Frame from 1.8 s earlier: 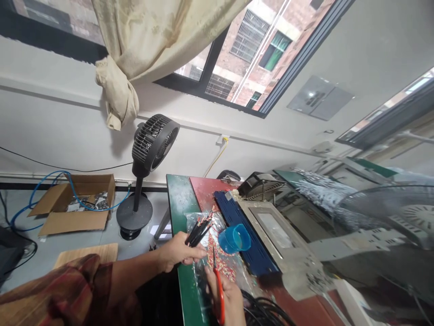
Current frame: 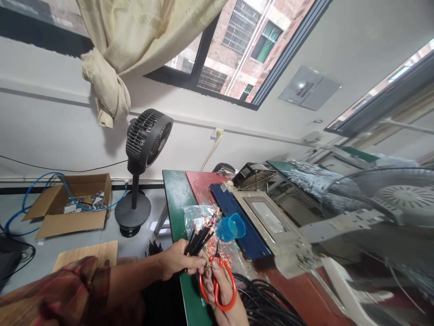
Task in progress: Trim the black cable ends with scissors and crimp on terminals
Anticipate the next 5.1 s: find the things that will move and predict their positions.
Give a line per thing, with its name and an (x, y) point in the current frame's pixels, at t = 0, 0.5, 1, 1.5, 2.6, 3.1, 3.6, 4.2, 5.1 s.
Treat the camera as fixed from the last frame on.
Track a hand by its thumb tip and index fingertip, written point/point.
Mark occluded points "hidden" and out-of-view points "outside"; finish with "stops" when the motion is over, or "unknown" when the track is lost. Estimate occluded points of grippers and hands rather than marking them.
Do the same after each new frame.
red-handled scissors: (217, 271) (217, 272) (216, 276) (221, 270) (203, 272) (272, 265) (253, 237) (251, 234) (303, 230)
bundle of black cables: (195, 245) (198, 246) (197, 251) (193, 241) (186, 235) (178, 235) (176, 229) (177, 227) (179, 227)
single black cable: hidden hidden hidden hidden hidden hidden (239, 254) (240, 255) (286, 263)
left hand: (209, 263)/(206, 269) (208, 266)/(204, 270) (205, 273)/(204, 276) (205, 255)/(204, 257) (201, 243)/(195, 247) (189, 232)/(192, 243) (188, 228)/(181, 247) (189, 228)/(182, 245) (190, 228)/(187, 240)
right hand: (212, 263)/(207, 270) (212, 264)/(208, 273) (210, 268)/(205, 283) (209, 258)/(207, 273) (197, 275)/(194, 257) (256, 246)/(257, 249) (243, 227)/(246, 236) (243, 228)/(244, 234) (289, 222)/(296, 228)

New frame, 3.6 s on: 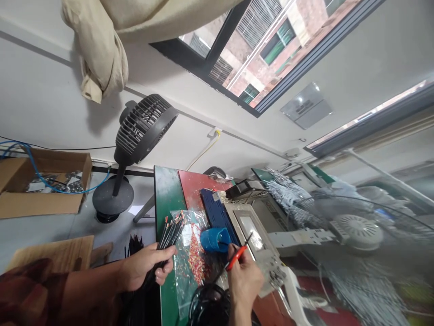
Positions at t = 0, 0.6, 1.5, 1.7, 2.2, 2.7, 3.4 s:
red-handled scissors: (238, 254) (236, 251) (282, 252) (281, 251) (280, 250) stops
single black cable: (222, 270) (222, 270) (261, 280) stops
left hand: (180, 247)/(168, 269) (180, 248)/(170, 266) (181, 248)/(175, 257) (180, 248)/(174, 258) (178, 248)/(175, 256) (178, 247)/(172, 261) (179, 246)/(171, 262)
right hand: (232, 245)/(230, 250) (231, 245)/(229, 248) (272, 243)/(275, 247) (272, 243)/(273, 246) stops

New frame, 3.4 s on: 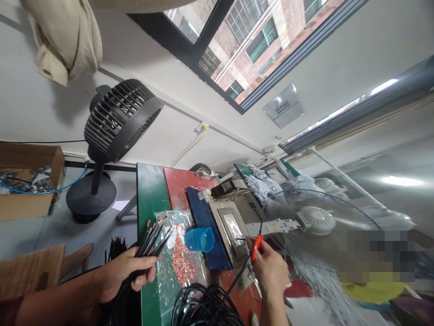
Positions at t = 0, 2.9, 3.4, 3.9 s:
red-handled scissors: (258, 244) outside outside (171, 305)
bundle of black cables: (146, 252) (137, 277) (153, 281) (141, 253)
single black cable: (239, 274) outside hidden hidden
left hand: (161, 258)/(152, 276) (149, 297)/(146, 291) (171, 307)/(166, 300) (157, 268)/(156, 264)
right hand: (250, 238)/(250, 242) (237, 306)/(230, 304) outside/(169, 306) (165, 310)/(155, 300)

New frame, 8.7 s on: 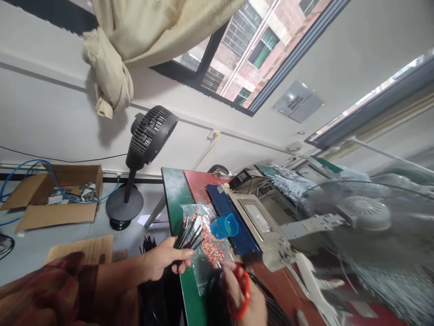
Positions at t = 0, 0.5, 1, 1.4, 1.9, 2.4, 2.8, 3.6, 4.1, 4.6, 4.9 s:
red-handled scissors: hidden (217, 262) (185, 265) (199, 267) (220, 265) (219, 265) (217, 264) (217, 264) (204, 264) (207, 266) (210, 268)
bundle of black cables: (184, 242) (186, 245) (177, 234) (175, 233) (192, 238) (188, 237) (190, 240) (190, 238) (186, 227) (191, 228) (192, 229)
left hand: (196, 252)/(188, 255) (196, 254)/(192, 260) (188, 235)/(187, 238) (186, 229)/(187, 239) (207, 259)/(204, 256) (203, 256)/(200, 254) (203, 260)/(200, 259) (202, 256)/(197, 261) (200, 242)/(197, 243) (202, 245)/(200, 244) (204, 246)/(202, 245)

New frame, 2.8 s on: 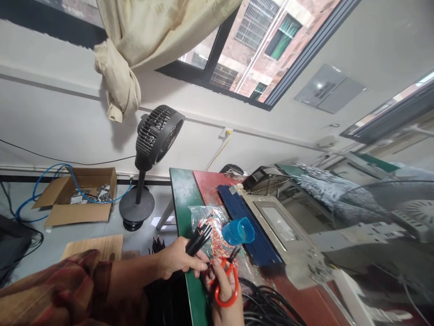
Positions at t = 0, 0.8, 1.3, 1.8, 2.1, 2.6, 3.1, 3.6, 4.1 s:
red-handled scissors: (226, 273) (226, 273) (212, 271) (215, 274) (219, 277) (228, 276) (223, 280) stops
bundle of black cables: (195, 244) (196, 242) (191, 229) (197, 231) (199, 232) (199, 244) (200, 246) (200, 249) (201, 249)
left hand: (210, 267)/(207, 265) (208, 262)/(203, 267) (206, 246)/(203, 247) (209, 250)/(207, 249) (211, 251)/(209, 250) (212, 272)/(209, 271) (211, 271)/(210, 271) (214, 273)/(211, 277) (214, 272)/(212, 275)
right hand: (214, 258)/(213, 269) (213, 260)/(210, 263) (200, 268)/(199, 275) (206, 267)/(204, 273) (206, 272)/(211, 288) (217, 264)/(215, 283) (217, 266)/(215, 283) (217, 272)/(214, 283) (217, 272)/(213, 281)

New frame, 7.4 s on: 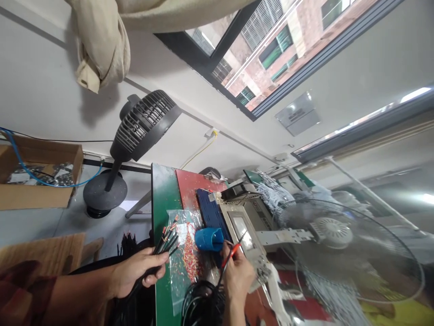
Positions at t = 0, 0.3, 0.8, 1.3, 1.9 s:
red-handled scissors: (249, 257) (258, 257) (281, 253) (273, 251) (274, 249)
single black cable: (237, 280) (247, 282) (262, 283) (257, 280) (256, 277)

